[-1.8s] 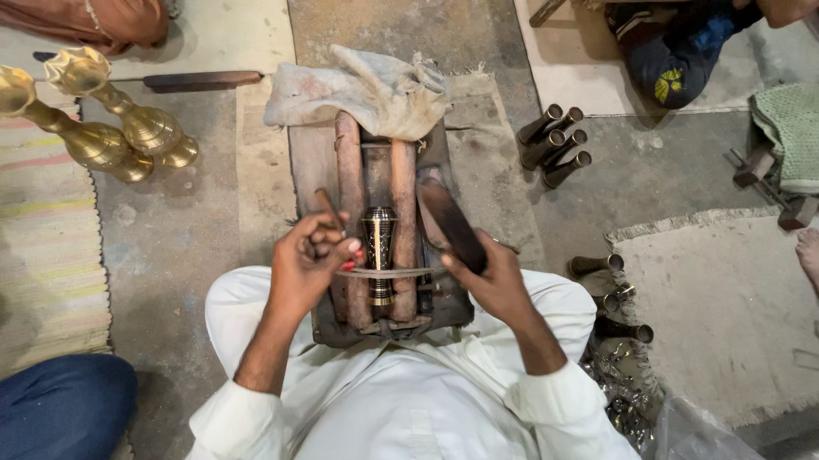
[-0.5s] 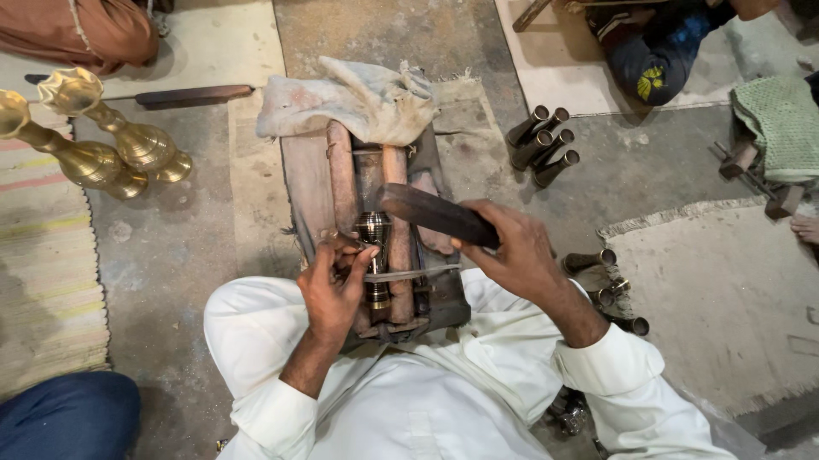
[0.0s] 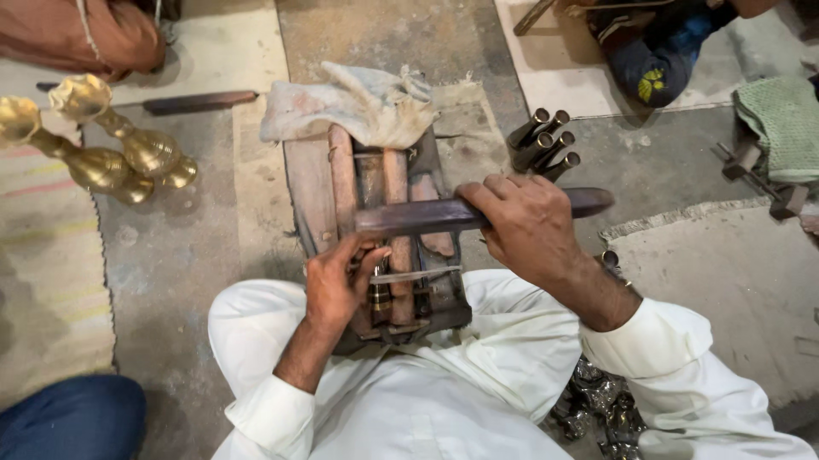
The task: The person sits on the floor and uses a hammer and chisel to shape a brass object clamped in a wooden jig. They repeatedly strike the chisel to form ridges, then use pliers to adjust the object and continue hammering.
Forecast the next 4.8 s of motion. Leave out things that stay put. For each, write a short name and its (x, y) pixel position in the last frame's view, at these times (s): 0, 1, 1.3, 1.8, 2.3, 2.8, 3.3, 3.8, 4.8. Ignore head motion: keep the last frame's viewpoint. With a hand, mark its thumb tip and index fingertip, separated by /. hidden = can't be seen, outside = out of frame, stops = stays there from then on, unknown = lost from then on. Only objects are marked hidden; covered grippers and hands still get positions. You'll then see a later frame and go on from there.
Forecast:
dark wooden striking stick: (486, 211) (506, 238) (538, 233) (511, 246) (488, 225) (502, 200) (515, 208) (516, 241) (510, 242)
small chisel with a brown handle: (365, 248) (407, 237) (411, 239) (409, 242) (365, 235) (392, 231) (408, 229) (418, 233) (414, 236)
left hand: (384, 250)/(374, 238) (394, 250)/(400, 238) (389, 250)/(413, 228) (386, 255)/(403, 238) (382, 245)/(364, 236) (393, 245)/(388, 224) (402, 241)/(403, 227) (406, 246)/(420, 228) (395, 250)/(415, 228)
right hand: (484, 222)/(462, 194) (518, 256)/(514, 227) (521, 238)/(535, 224) (521, 264)/(514, 235) (495, 238)/(484, 206) (512, 211)/(496, 179) (508, 224)/(517, 205) (512, 250)/(514, 228) (518, 253)/(518, 229)

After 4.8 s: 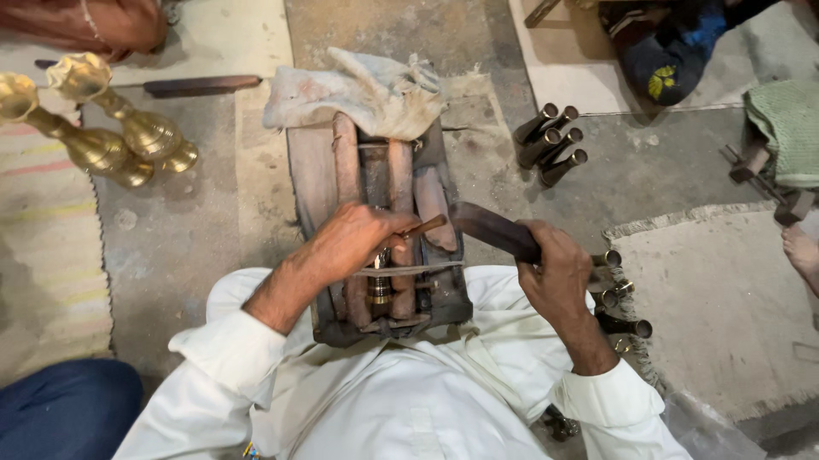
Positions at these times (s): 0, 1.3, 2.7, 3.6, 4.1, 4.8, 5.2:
dark wooden striking stick: (514, 239) (515, 195) (521, 203) (508, 181) (522, 195) (503, 139) (503, 174)
small chisel with a brown handle: (417, 230) (401, 218) (401, 218) (382, 215) (395, 215) (385, 215) (357, 210)
left hand: (397, 243)/(418, 221) (400, 229)/(398, 206) (395, 234)/(392, 220) (389, 226)/(378, 204) (391, 230)/(392, 206) (383, 229)/(379, 206) (363, 218)/(357, 206)
right hand: (522, 250)/(522, 226) (517, 201)/(509, 171) (527, 214)/(520, 182) (509, 190)/(495, 166) (524, 211)/(514, 183) (498, 163)/(503, 133) (500, 188)/(482, 158)

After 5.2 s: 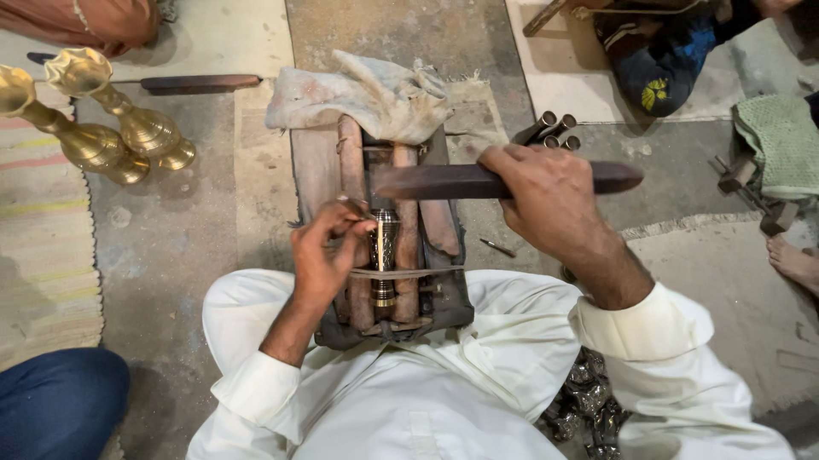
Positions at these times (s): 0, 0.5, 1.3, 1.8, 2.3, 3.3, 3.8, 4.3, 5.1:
dark wooden striking stick: (508, 180) (492, 315) (485, 311) (485, 312) (485, 313) (500, 248) (547, 228) (526, 243) (442, 260)
small chisel with a brown handle: (361, 212) (333, 230) (356, 210) (356, 213) (314, 221) (419, 211) (430, 216) (433, 220) (333, 260)
left hand: (367, 220)/(361, 208) (330, 235)/(338, 216) (380, 232)/(375, 210) (388, 229)/(381, 206) (318, 224)/(315, 221) (410, 229)/(416, 197) (419, 233)/(422, 210) (416, 237)/(427, 214) (335, 279)/(330, 256)
right hand: (505, 193)/(488, 164) (468, 295)/(472, 301) (462, 295)/(461, 298) (461, 294)/(461, 296) (459, 295)/(461, 299) (485, 264)/(494, 240) (526, 248)/(537, 213) (515, 257)/(530, 233) (433, 286)/(441, 274)

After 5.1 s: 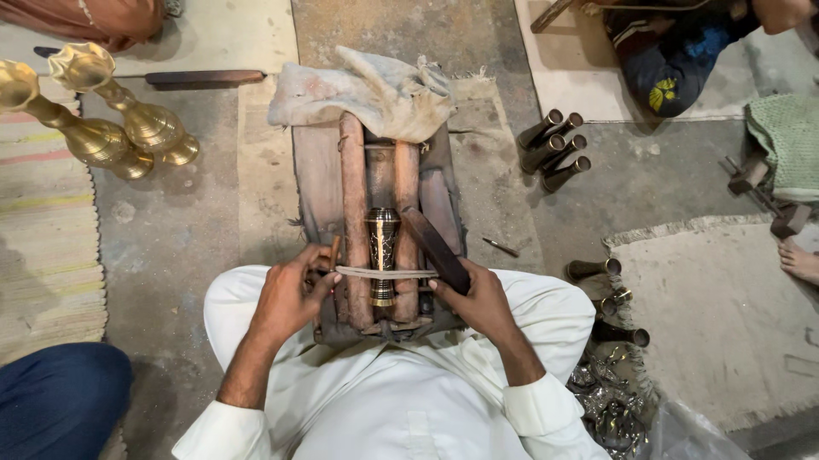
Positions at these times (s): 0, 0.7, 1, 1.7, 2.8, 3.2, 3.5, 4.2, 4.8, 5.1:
dark wooden striking stick: (444, 259) (475, 262) (482, 276) (522, 235) (514, 205) (498, 190) (496, 194) (483, 207) (400, 202) (447, 199)
small chisel with a brown handle: (334, 258) (295, 228) (360, 244) (413, 245) (384, 251) (382, 245) (386, 244) (352, 243) (315, 259) (365, 247)
grey elastic strap: (386, 273) (382, 252) (389, 257) stops
left hand: (336, 277)/(331, 254) (312, 246)/(296, 224) (368, 266)/(364, 240) (401, 260)/(406, 241) (384, 265)/(380, 241) (383, 264)/(381, 236) (386, 264)/(381, 236) (365, 256)/(355, 239) (331, 278)/(322, 256) (372, 265)/(365, 240)
right hand: (435, 285)/(442, 273) (448, 269)/(459, 268) (471, 286)/(463, 270) (518, 251)/(514, 214) (514, 223)/(510, 187) (503, 199)/(476, 181) (500, 204)/(480, 176) (477, 223)/(462, 197) (384, 237)/(394, 218) (425, 233)/(424, 211)

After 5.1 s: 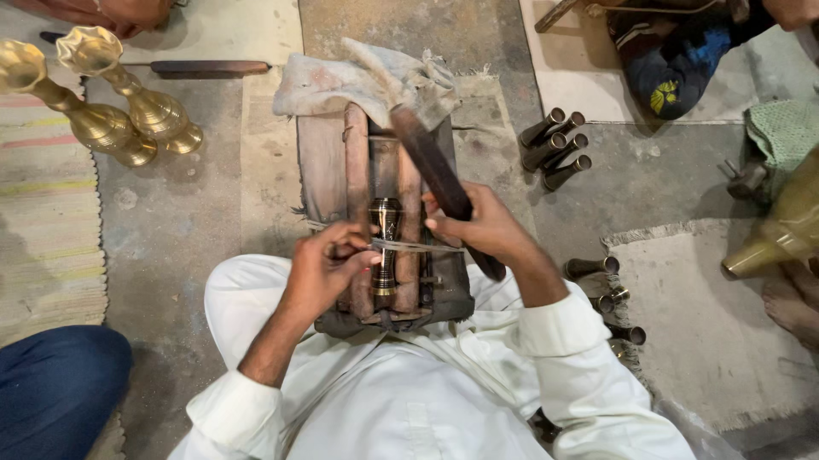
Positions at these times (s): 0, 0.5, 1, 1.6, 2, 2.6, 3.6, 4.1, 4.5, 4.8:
dark wooden striking stick: (449, 192) (504, 219) (514, 211) (517, 182) (485, 186) (486, 172) (403, 188) (465, 211) (498, 204) (497, 192)
small chisel with a brown handle: (366, 238) (403, 236) (403, 232) (392, 234) (379, 234) (370, 230) (307, 256) (389, 236) (382, 237) (382, 235)
left hand: (373, 256)/(367, 231) (398, 254)/(399, 228) (400, 255)/(395, 232) (392, 256)/(387, 230) (380, 250)/(381, 227) (379, 254)/(373, 235) (327, 277)/(317, 256) (390, 255)/(385, 226) stops
right hand: (427, 225)/(426, 204) (497, 234)/(502, 194) (518, 226)/(504, 194) (507, 209)/(520, 179) (496, 204)/(489, 169) (488, 181)/(459, 163) (388, 219)/(396, 208) (454, 240)/(455, 210) (503, 219)/(484, 183) (500, 202)/(478, 175)

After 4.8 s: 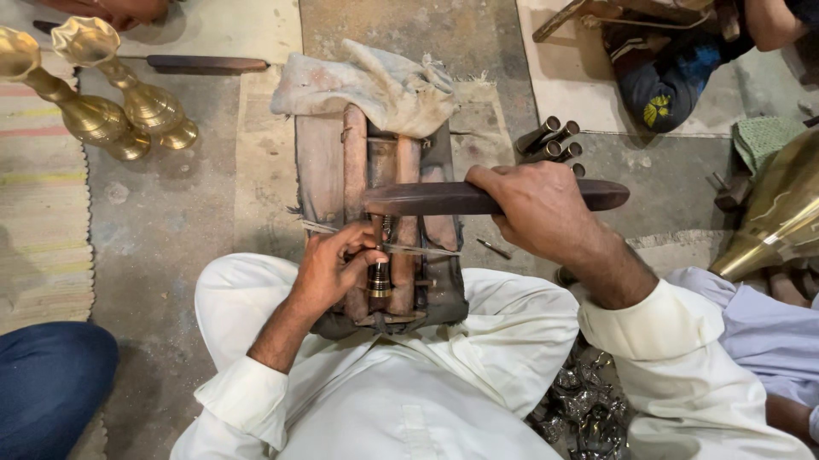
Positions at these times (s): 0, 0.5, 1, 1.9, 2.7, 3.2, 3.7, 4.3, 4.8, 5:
dark wooden striking stick: (494, 197) (503, 191) (385, 202) (491, 217) (506, 201) (478, 173) (486, 188) (398, 188) (467, 200) (490, 211)
small chisel with a brown handle: (377, 236) (378, 236) (316, 243) (396, 236) (373, 237) (366, 239) (359, 242) (310, 251) (380, 237) (378, 240)
left hand: (381, 256)/(375, 231) (382, 257)/(375, 229) (337, 263)/(327, 244) (392, 255)/(393, 228) (376, 253)/(372, 231) (373, 255)/(371, 238) (370, 253)/(360, 243) (327, 272)/(320, 252) (381, 253)/(382, 227) (377, 256)/(377, 232)
right hand: (496, 207)/(476, 180) (502, 196)/(479, 178) (365, 225)/(391, 203) (502, 237)/(493, 199) (506, 211)/(496, 187) (474, 169)/(447, 157) (481, 191)/(457, 180) (386, 227)/(375, 201) (455, 224)/(460, 193) (487, 218)/(474, 185)

